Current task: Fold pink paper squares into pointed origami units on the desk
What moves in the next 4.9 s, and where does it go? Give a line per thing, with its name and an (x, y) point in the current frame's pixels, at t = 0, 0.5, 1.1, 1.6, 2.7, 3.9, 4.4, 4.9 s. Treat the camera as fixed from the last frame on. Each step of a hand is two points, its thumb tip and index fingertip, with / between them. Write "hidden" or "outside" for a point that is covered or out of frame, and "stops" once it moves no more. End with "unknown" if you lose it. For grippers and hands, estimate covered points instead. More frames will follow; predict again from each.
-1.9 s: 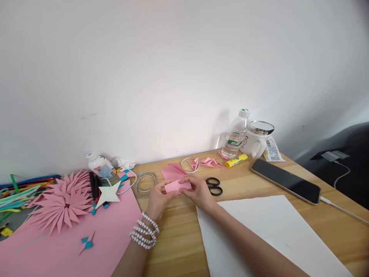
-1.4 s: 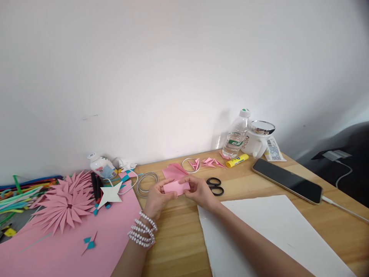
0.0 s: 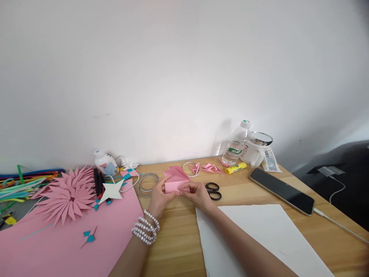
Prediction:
small pink paper square: (176, 187) (177, 185) (182, 180) (177, 185) (175, 180) (176, 186) (183, 187) (180, 192)
left hand: (180, 192)/(173, 176) (179, 193)/(170, 175) (165, 180)/(155, 171) (175, 184)/(174, 183) (175, 184)/(168, 172) (176, 186)/(175, 179) (183, 196)/(185, 185) (181, 190)/(181, 189)
right hand: (181, 193)/(179, 188) (181, 191)/(180, 187) (187, 185)/(186, 181) (184, 185)/(185, 176) (180, 189)/(177, 183) (185, 184)/(183, 184) (187, 180)/(185, 177) (182, 188)/(184, 179)

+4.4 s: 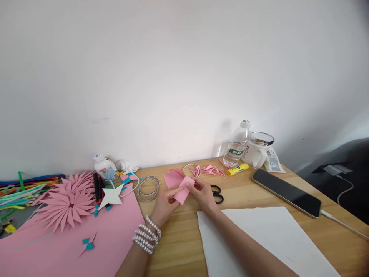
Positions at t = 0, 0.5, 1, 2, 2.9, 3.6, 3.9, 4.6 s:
small pink paper square: (183, 191) (181, 196) (180, 197) stops
left hand: (184, 200)/(186, 188) (182, 194)/(182, 192) (182, 196)/(180, 195) (181, 193)/(181, 192) (184, 195)/(184, 196) (186, 198)/(184, 196) stops
right hand: (188, 183)/(186, 180) (182, 191)/(184, 182) (183, 192)/(184, 184) (183, 193)/(183, 187) (186, 189)/(185, 186) stops

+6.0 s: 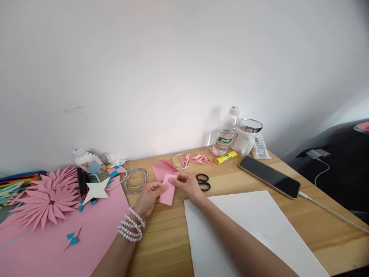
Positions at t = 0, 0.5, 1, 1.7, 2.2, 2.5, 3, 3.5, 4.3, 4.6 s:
small pink paper square: (168, 190) (170, 193) (168, 200) (167, 197) (168, 194) (169, 191) (178, 177) (170, 183) (162, 176) (164, 178)
left hand: (170, 187)/(169, 191) (171, 188)/(174, 193) (173, 191)/(172, 199) (170, 191)/(170, 196) (171, 186)/(173, 193) (170, 186)/(171, 192) (162, 183)/(163, 186) (172, 194)/(170, 176) (161, 179)/(157, 166) (162, 179)/(160, 168)
right hand: (170, 181)/(173, 182) (170, 184)/(172, 183) (171, 190)/(169, 187) (175, 187)/(170, 184) (168, 183)/(169, 184) (170, 181)/(172, 181) (182, 170)/(183, 171) (176, 175)/(177, 177) (169, 182)/(169, 183) (175, 174)/(176, 181)

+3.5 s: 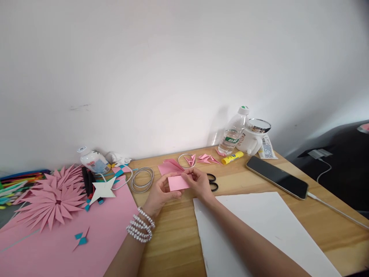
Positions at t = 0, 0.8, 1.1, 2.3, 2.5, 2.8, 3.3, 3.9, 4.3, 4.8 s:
small pink paper square: (179, 182) (171, 176) (172, 178) (174, 171) (174, 170) (173, 170) (174, 170) stops
left hand: (182, 194)/(178, 176) (170, 178)/(164, 165) (171, 179)/(168, 167) (176, 189)/(180, 180) (177, 188)/(177, 181) (173, 182)/(165, 164) (173, 181)/(171, 173) (173, 181)/(172, 175) stops
right hand: (184, 175)/(185, 176) (178, 182)/(177, 183) (184, 174)/(184, 181) (184, 176)/(180, 175) (183, 177)/(179, 176) (180, 181)/(177, 177) (177, 186)/(182, 178) (177, 187)/(183, 167) (178, 186)/(179, 171) (177, 185)/(179, 171)

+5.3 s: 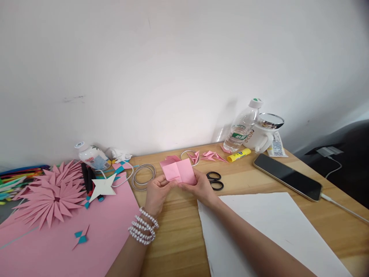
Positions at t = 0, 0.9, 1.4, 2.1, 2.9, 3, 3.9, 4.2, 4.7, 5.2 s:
left hand: (179, 182)/(177, 173) (179, 183)/(177, 174) (176, 181)/(172, 174) (174, 179)/(170, 173) (176, 182)/(162, 165) (174, 181)/(161, 166) (171, 175)/(171, 175) (171, 175)/(170, 172) (175, 179)/(170, 168) (173, 177)/(174, 173)
right hand: (180, 185)/(179, 172) (180, 185)/(179, 171) (181, 186)/(179, 177) (181, 187)/(181, 175) (180, 187)/(181, 177) (181, 187)/(181, 177) (185, 180)/(181, 181) (180, 187)/(175, 179) (181, 184)/(177, 182) (178, 189)/(178, 183)

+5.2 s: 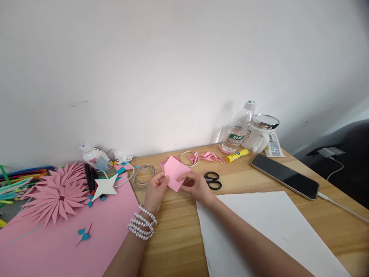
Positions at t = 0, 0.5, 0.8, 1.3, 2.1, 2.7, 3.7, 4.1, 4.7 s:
left hand: (172, 177)/(173, 173) (175, 178)/(177, 173) (178, 181)/(178, 173) (179, 180)/(178, 180) (179, 181)/(179, 184) (181, 183)/(182, 183) (182, 187)/(182, 185) (179, 182)/(182, 185) (181, 184)/(182, 183)
right hand: (177, 188)/(177, 182) (179, 181)/(181, 183) (179, 181)/(181, 181) (179, 181)/(181, 181) (180, 181)/(178, 179) (179, 183)/(176, 181) stops

